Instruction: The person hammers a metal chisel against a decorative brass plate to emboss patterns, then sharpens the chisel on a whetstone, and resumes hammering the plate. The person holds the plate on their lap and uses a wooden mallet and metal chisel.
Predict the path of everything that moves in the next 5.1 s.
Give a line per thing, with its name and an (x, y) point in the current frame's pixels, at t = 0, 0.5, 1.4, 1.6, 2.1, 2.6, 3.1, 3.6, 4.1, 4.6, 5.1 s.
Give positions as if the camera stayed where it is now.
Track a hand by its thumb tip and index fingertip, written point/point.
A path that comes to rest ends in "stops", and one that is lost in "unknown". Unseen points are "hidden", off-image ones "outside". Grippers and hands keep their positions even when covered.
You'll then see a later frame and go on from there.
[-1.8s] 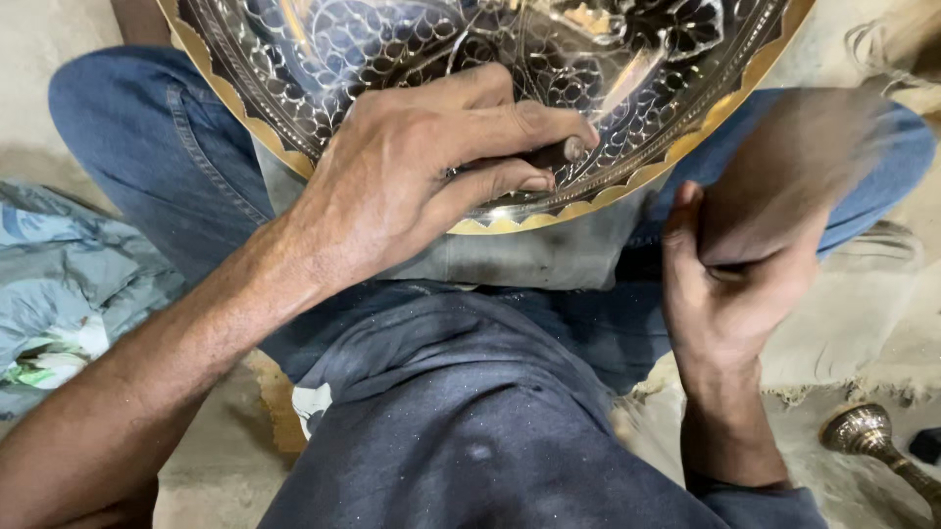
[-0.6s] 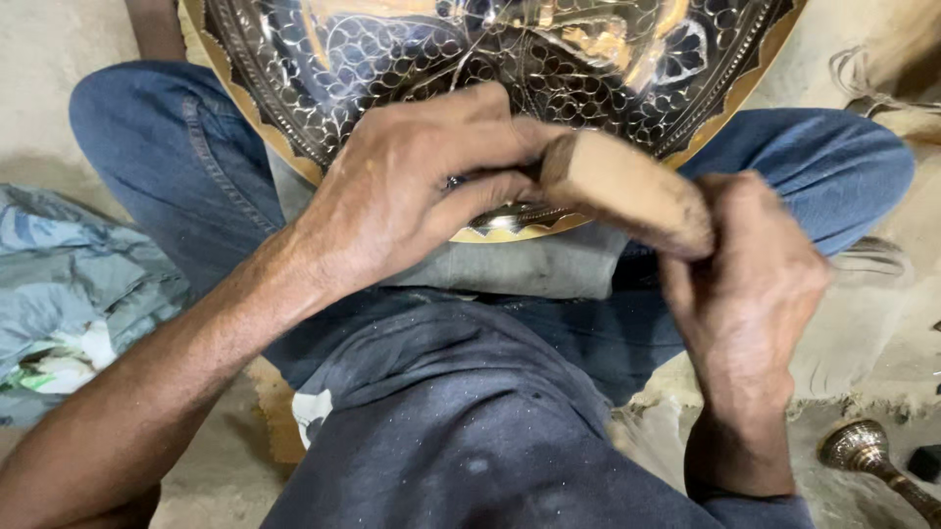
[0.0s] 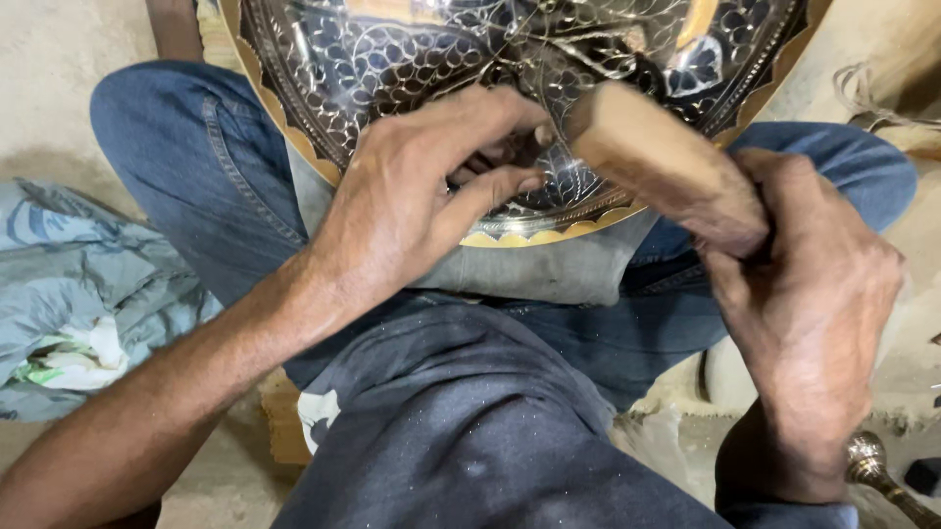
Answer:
wooden mallet: (669, 169) (635, 95) (636, 143) (659, 113) (691, 104) (734, 67) (627, 128) (672, 111) (661, 134) (632, 149) (629, 142)
metal chisel: (522, 147) (514, 78) (502, 129) (495, 121) (478, 108) (492, 90) (503, 93) (513, 102) (517, 108) stops
left hand: (533, 185)/(543, 128) (519, 118)/(525, 60) (504, 162)/(508, 118) (495, 161)/(500, 114) (482, 144)/(487, 95) (498, 125)/(504, 76) (503, 124)/(511, 72) (511, 137)/(523, 87) (513, 141)/(524, 87) (514, 145)/(524, 92) (521, 142)/(532, 87)
right hand: (715, 226)/(752, 164) (689, 171)/(723, 107) (667, 206)/(712, 161) (667, 211)/(707, 158) (699, 162)/(735, 132) (681, 158)/(722, 118) (679, 179)/(717, 127) (668, 172)/(707, 122) (672, 177)/(704, 154) (681, 181)/(710, 155) (664, 184)/(704, 139)

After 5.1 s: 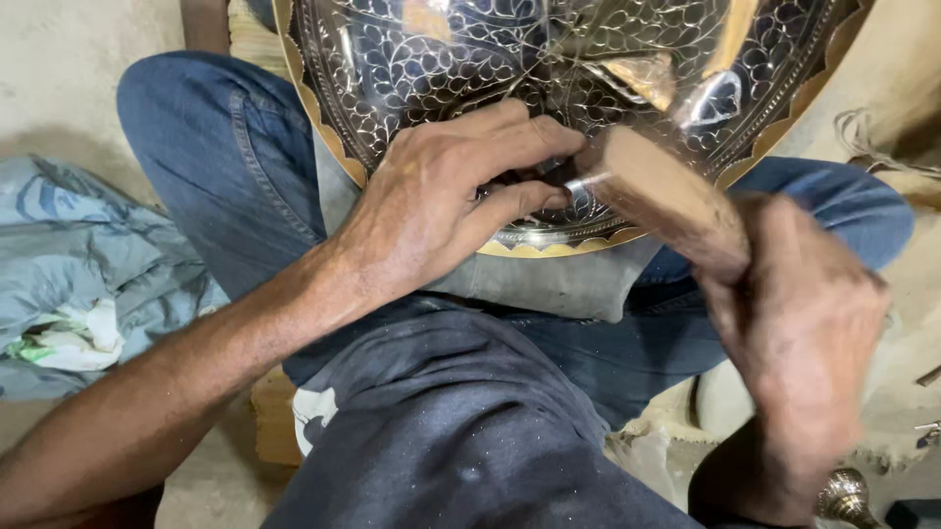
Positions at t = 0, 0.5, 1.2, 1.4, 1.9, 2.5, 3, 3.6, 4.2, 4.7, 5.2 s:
engraved brass plate: (562, 71) (562, 71) (562, 71) (562, 71) (562, 71) (562, 71) (562, 71) (562, 71) (562, 71) (587, 99) (595, 134)
wooden mallet: (669, 203) (856, 248) (683, 227) (754, 245) (667, 239) (706, 240) (767, 238) (683, 241) (674, 237) (928, 123) (839, 168)
metal chisel: (556, 170) (568, 168) (572, 185) (578, 188) (574, 203) (579, 196) (583, 200) (582, 208) (579, 216) (605, 182) (633, 203)
left hand: (561, 200)/(577, 145) (563, 204)/(578, 149) (562, 218)/(580, 165) (568, 221)/(587, 165) (571, 231)/(595, 175) (573, 239)/(593, 187) (573, 235)/(587, 184) (572, 237)/(594, 185) (576, 244)/(600, 189) (617, 231)/(637, 171) (632, 239)/(647, 182)
right hand: (703, 249)/(751, 210) (797, 216)/(846, 195) (734, 253)/(763, 236) (713, 267)/(751, 245) (715, 283)/(751, 252) (712, 287)/(755, 266) (728, 271)/(790, 242) (731, 286)/(775, 253) (707, 282)/(752, 254) (784, 151)/(869, 112) (747, 223)/(826, 191)

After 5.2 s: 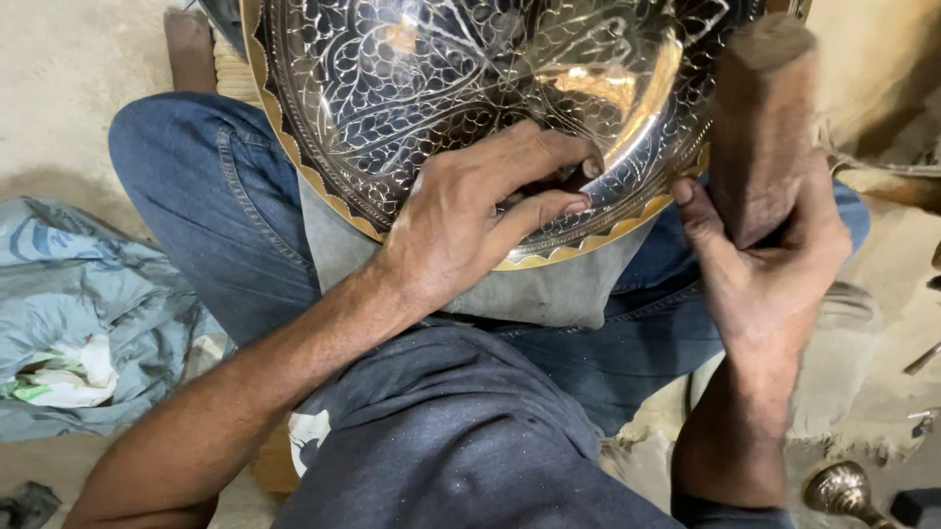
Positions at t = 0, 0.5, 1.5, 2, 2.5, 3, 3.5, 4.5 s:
wooden mallet: (762, 129) (710, 169) (845, 139) (852, 172) (801, 209) (676, 199) (691, 213) (736, 191)
left hand: (576, 208)/(585, 152) (571, 208)/(588, 151) (571, 204)/(589, 148) (570, 203)/(589, 142) (568, 205)/(590, 152) (566, 213)/(588, 157) (556, 213)/(575, 161) (558, 208)/(572, 151)
right hand: (686, 190)/(754, 153) (742, 219)/(783, 178) (752, 210)/(789, 187) (746, 229)/(773, 212) (718, 225)/(759, 201) (747, 239)/(765, 210) (710, 237)/(744, 219) (750, 215)/(776, 190)

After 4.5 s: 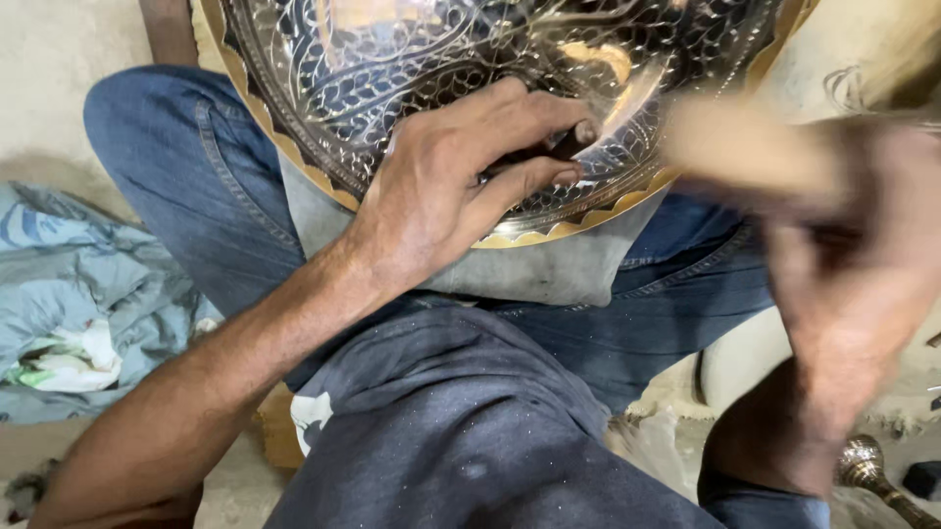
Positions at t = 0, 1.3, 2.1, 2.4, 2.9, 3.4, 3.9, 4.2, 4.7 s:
wooden mallet: (757, 154) (716, 151) (678, 148) (876, 120) (858, 111) (785, 121) (669, 149) (832, 111) (668, 146)
metal chisel: (568, 141) (544, 132) (549, 131) (557, 122) (557, 118) (560, 119) (552, 127) (559, 127) (549, 136)
left hand: (559, 177)/(574, 113) (542, 171)/(559, 112) (553, 160)/(558, 97) (553, 157)/(558, 94) (555, 148)/(562, 85) (551, 148)/(561, 88) (554, 156)/(571, 92) (554, 161)/(574, 93) (549, 165)/(569, 99)
right hand: (773, 180)/(803, 151) (737, 186)/(769, 177) (750, 167)/(782, 141) (757, 172)/(799, 124) (760, 173)/(783, 135) (725, 156)/(779, 131) (740, 171)/(759, 156) (723, 175)/(771, 156) (717, 152)/(751, 134)

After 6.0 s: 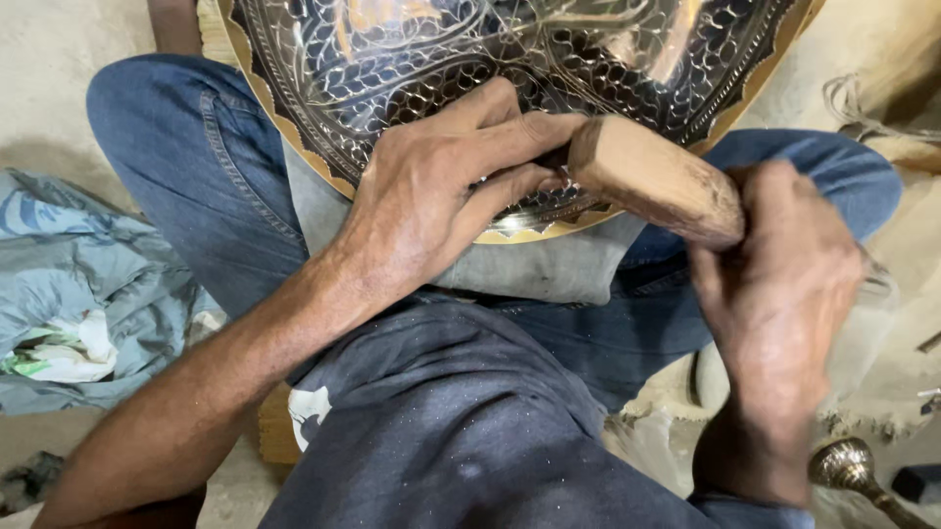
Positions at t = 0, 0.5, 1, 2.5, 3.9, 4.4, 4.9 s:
engraved brass plate: (512, 62) (512, 62) (512, 62) (512, 62) (512, 62) (512, 62) outside
wooden mallet: (656, 179) (703, 161) (672, 154) (652, 150) (859, 126) (703, 235) outside
metal chisel: (550, 157) (530, 133) (534, 141) (527, 136) (360, 112) (489, 261) hidden
rectangular whetstone: (175, 25) (175, 25) (175, 25) (175, 25) (175, 25) (175, 25) outside
left hand: (543, 181)/(575, 120) (529, 171)/(542, 112) (532, 173)/(544, 118) (526, 162)/(541, 103) (403, 134)/(376, 96) (516, 275)/(506, 255) outside
right hand: (702, 220)/(742, 190) (712, 204)/(745, 189) (731, 193)/(761, 181) (744, 200)/(771, 161) (734, 185)/(769, 181) (571, 273)/(601, 244) (746, 75)/(850, 11)

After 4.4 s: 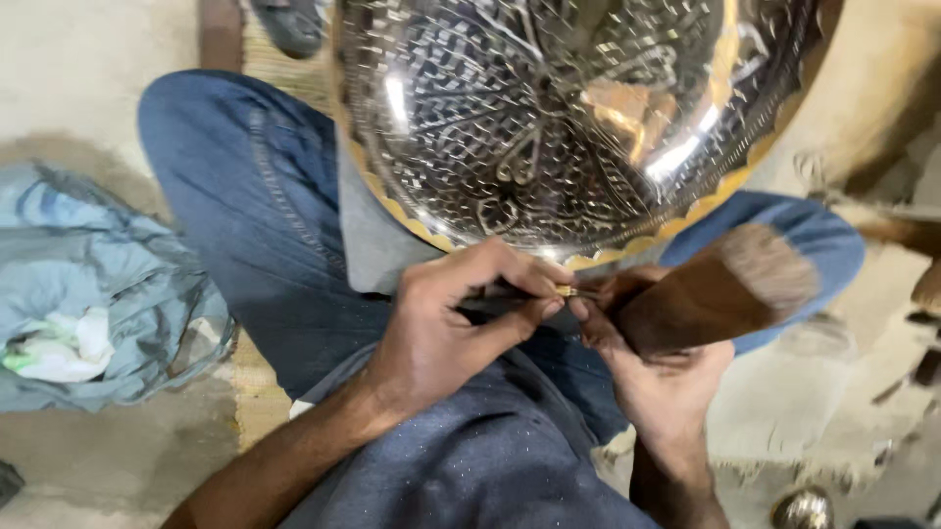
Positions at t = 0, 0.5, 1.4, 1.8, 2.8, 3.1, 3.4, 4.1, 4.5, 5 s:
engraved brass plate: (573, 96) (578, 57) outside outside outside stops
wooden mallet: (718, 289) (889, 134) outside outside (667, 261) (572, 377) stops
metal chisel: (522, 295) hidden hidden hidden hidden (497, 163) (441, 138) (500, 179) (463, 207) (467, 204)
rectangular whetstone: (221, 32) (194, 28) outside (559, 183) (536, 163) (540, 160) (518, 160) stops
left hand: (545, 310)/(539, 291) outside outside (566, 211)/(523, 133) (497, 201)/(460, 139) (540, 191)/(493, 165) (475, 178)/(447, 131) (493, 207)/(501, 176) (455, 238)/(496, 180) (455, 243)/(490, 180)
right hand: (586, 311)/(615, 288) (751, 161)/(835, 124) outside outside (634, 319)/(657, 278) (633, 342)/(637, 286) (522, 239)/(607, 124) (494, 233)/(560, 102) (484, 233)/(563, 109) (488, 234)/(562, 97)

